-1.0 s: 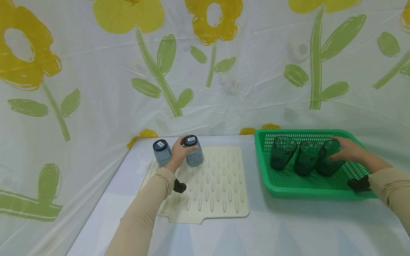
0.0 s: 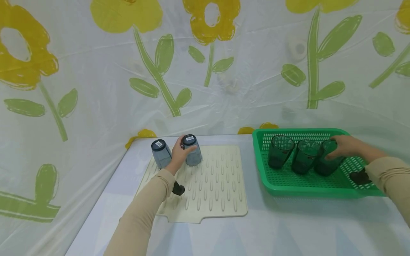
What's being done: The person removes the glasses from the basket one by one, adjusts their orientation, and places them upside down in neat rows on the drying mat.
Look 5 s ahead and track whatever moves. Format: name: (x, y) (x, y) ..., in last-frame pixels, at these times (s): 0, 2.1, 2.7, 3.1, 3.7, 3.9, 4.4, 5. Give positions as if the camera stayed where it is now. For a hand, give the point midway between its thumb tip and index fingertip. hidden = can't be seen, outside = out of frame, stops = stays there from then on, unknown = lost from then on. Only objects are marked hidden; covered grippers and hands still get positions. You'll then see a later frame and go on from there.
translucent blue-gray glass: (329, 157) (351, 132) (332, 138) (312, 144) (289, 150) (284, 151) (277, 155) (270, 158)
left hand: (188, 140) (198, 133) (199, 139) (202, 142) (208, 149) (210, 152) (218, 157) (226, 161)
right hand: (329, 148) (359, 119) (345, 123) (326, 132) (306, 137) (301, 140) (294, 144) (287, 147)

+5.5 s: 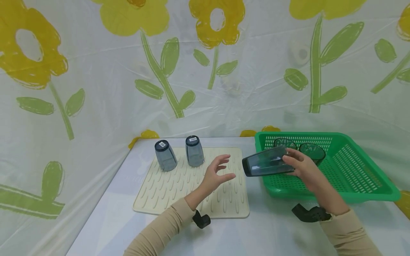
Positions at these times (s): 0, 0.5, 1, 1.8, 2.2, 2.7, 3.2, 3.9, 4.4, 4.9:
translucent blue-gray glass: (268, 162) (263, 165) (260, 166) (256, 168) (254, 169) (252, 169) (250, 168) (250, 165) (251, 164) (251, 161)
left hand: (231, 165) (236, 169) (239, 172) (242, 171) (241, 173) (238, 172) (235, 170) (234, 166) (233, 162) (232, 157)
right hand: (286, 152) (281, 155) (278, 157) (273, 159) (271, 160) (268, 160) (266, 161) stops

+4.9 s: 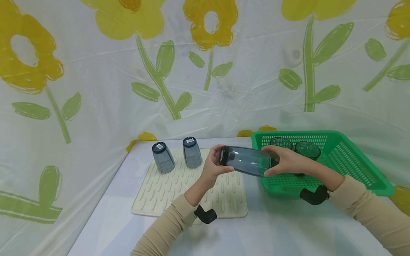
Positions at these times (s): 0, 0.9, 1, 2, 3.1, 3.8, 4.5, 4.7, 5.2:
translucent blue-gray glass: (247, 161) (244, 158) (245, 157) (238, 152) (231, 150) (228, 149) (226, 150) stops
left hand: (228, 157) (229, 148) (230, 147) (229, 141) (228, 140) stops
right hand: (262, 162) (258, 165) (258, 166) (267, 157) (285, 148) (293, 146) stops

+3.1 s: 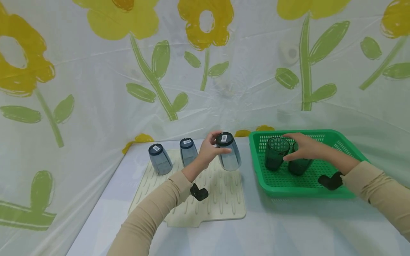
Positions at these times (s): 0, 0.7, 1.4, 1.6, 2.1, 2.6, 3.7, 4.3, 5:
right hand: (282, 148) (291, 146) (294, 146) (294, 147) (293, 147) (294, 148) (297, 150) (297, 149) (303, 147)

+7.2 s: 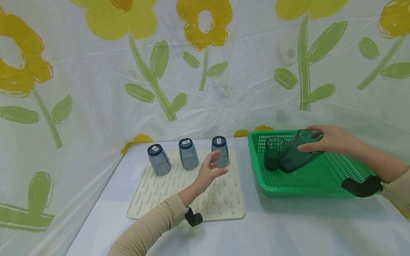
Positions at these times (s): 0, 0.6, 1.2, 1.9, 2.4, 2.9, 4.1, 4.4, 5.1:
translucent blue-gray glass: (301, 151) (288, 155) (274, 161) (267, 169) (264, 172) (260, 172) (252, 170) (248, 169) (234, 167)
left hand: (222, 160) (223, 161) (227, 165) (233, 170) (238, 175) (241, 176) (231, 167) (229, 163) (223, 152)
right hand: (303, 138) (298, 142) (289, 150) (286, 159) (284, 162) (278, 163) (267, 167) (263, 169) (255, 176)

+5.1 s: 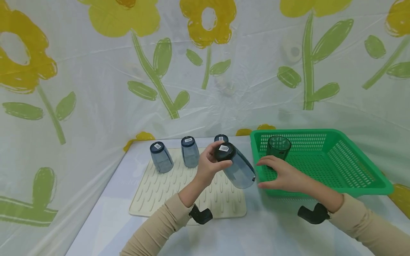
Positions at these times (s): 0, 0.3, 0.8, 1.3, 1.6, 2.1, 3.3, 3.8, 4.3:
translucent blue-gray glass: (236, 166) (228, 162) (214, 162) (198, 164) (189, 166) (174, 170) (149, 180) (147, 183) (147, 184)
left hand: (225, 151) (220, 149) (210, 149) (192, 152) (184, 154) (168, 159) (141, 168) (139, 170) (139, 172)
right hand: (257, 175) (260, 173) (272, 162) (280, 153) (282, 150) (282, 145) (277, 146) (277, 146) unknown

